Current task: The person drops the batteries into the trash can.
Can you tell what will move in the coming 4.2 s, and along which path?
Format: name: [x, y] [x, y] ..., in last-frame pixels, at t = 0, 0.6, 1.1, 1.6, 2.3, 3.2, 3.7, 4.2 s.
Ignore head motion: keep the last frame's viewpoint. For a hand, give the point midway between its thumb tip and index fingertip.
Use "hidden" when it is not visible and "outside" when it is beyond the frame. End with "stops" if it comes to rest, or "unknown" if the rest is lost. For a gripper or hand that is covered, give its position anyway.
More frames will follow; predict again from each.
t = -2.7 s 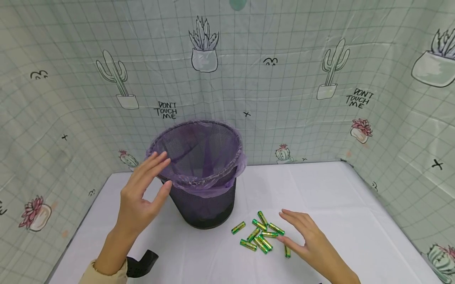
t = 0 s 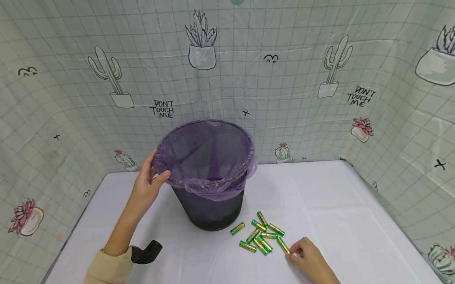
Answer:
black mesh trash can with purple liner: [208, 174] [213, 174] [219, 175] [223, 175] [227, 177] stops
green and gold battery: [284, 246] [285, 247] [288, 243] [292, 226] [286, 184] [251, 169] [254, 177] hidden
left hand: [166, 160] [172, 161] [178, 162] [182, 163] [186, 163] stops
right hand: [290, 252] [292, 250] [295, 244] [299, 227] [295, 189] [262, 175] [253, 178] [253, 179]

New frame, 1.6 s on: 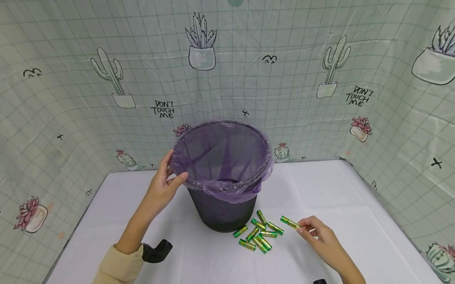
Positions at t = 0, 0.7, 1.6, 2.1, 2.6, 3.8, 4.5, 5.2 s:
green and gold battery: [290, 223] [283, 182] [249, 167] [251, 174] hidden hidden hidden hidden
right hand: [297, 225] [293, 187] [260, 173] [252, 177] [251, 177] [284, 211] [283, 224] [283, 230]

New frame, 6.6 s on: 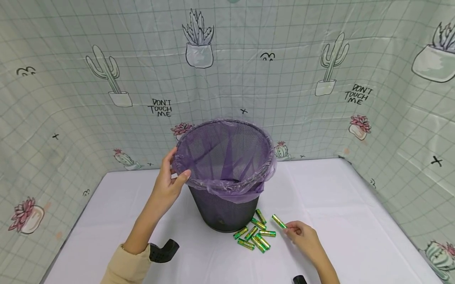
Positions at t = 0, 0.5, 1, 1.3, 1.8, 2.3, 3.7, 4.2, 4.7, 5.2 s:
green and gold battery: [279, 222] [284, 208] [286, 198] [278, 190] [260, 181] [243, 175] hidden hidden hidden hidden
right hand: [286, 227] [288, 214] [292, 206] [286, 198] [270, 189] [254, 182] [225, 180] [245, 177] [268, 191] [270, 209]

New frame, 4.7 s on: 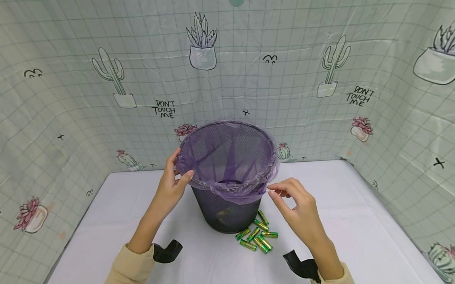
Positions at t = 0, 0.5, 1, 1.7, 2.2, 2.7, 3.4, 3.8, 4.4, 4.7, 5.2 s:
green and gold battery: [269, 234] [269, 234] [269, 234] [270, 234] [271, 235] [271, 234] [272, 228] [274, 216] [282, 197] [282, 188] [275, 180]
right hand: [271, 191] [272, 210] [273, 222] [276, 232] [277, 234] [278, 234] [279, 230] [281, 220] [289, 202] [289, 193] [283, 187]

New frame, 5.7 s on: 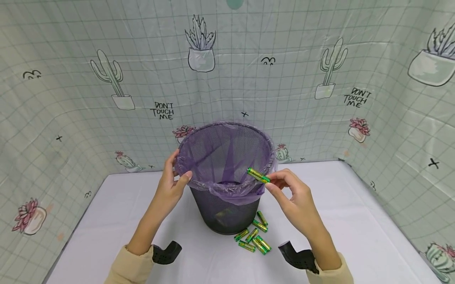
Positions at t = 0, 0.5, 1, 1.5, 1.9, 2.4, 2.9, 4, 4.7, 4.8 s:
right hand: [269, 183] [262, 179] [262, 179] [264, 180] [275, 192] [278, 210] [273, 225] [269, 229] stops

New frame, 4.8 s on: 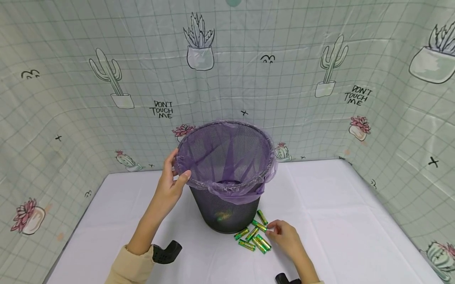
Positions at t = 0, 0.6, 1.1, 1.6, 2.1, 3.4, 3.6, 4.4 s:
green and gold battery: [259, 226] [259, 226] [260, 226] [262, 227] [267, 222] [291, 182] [291, 177] [267, 171]
right hand: [268, 229] [266, 229] [268, 229] [270, 229] [274, 225] [299, 189] [300, 185] [277, 178]

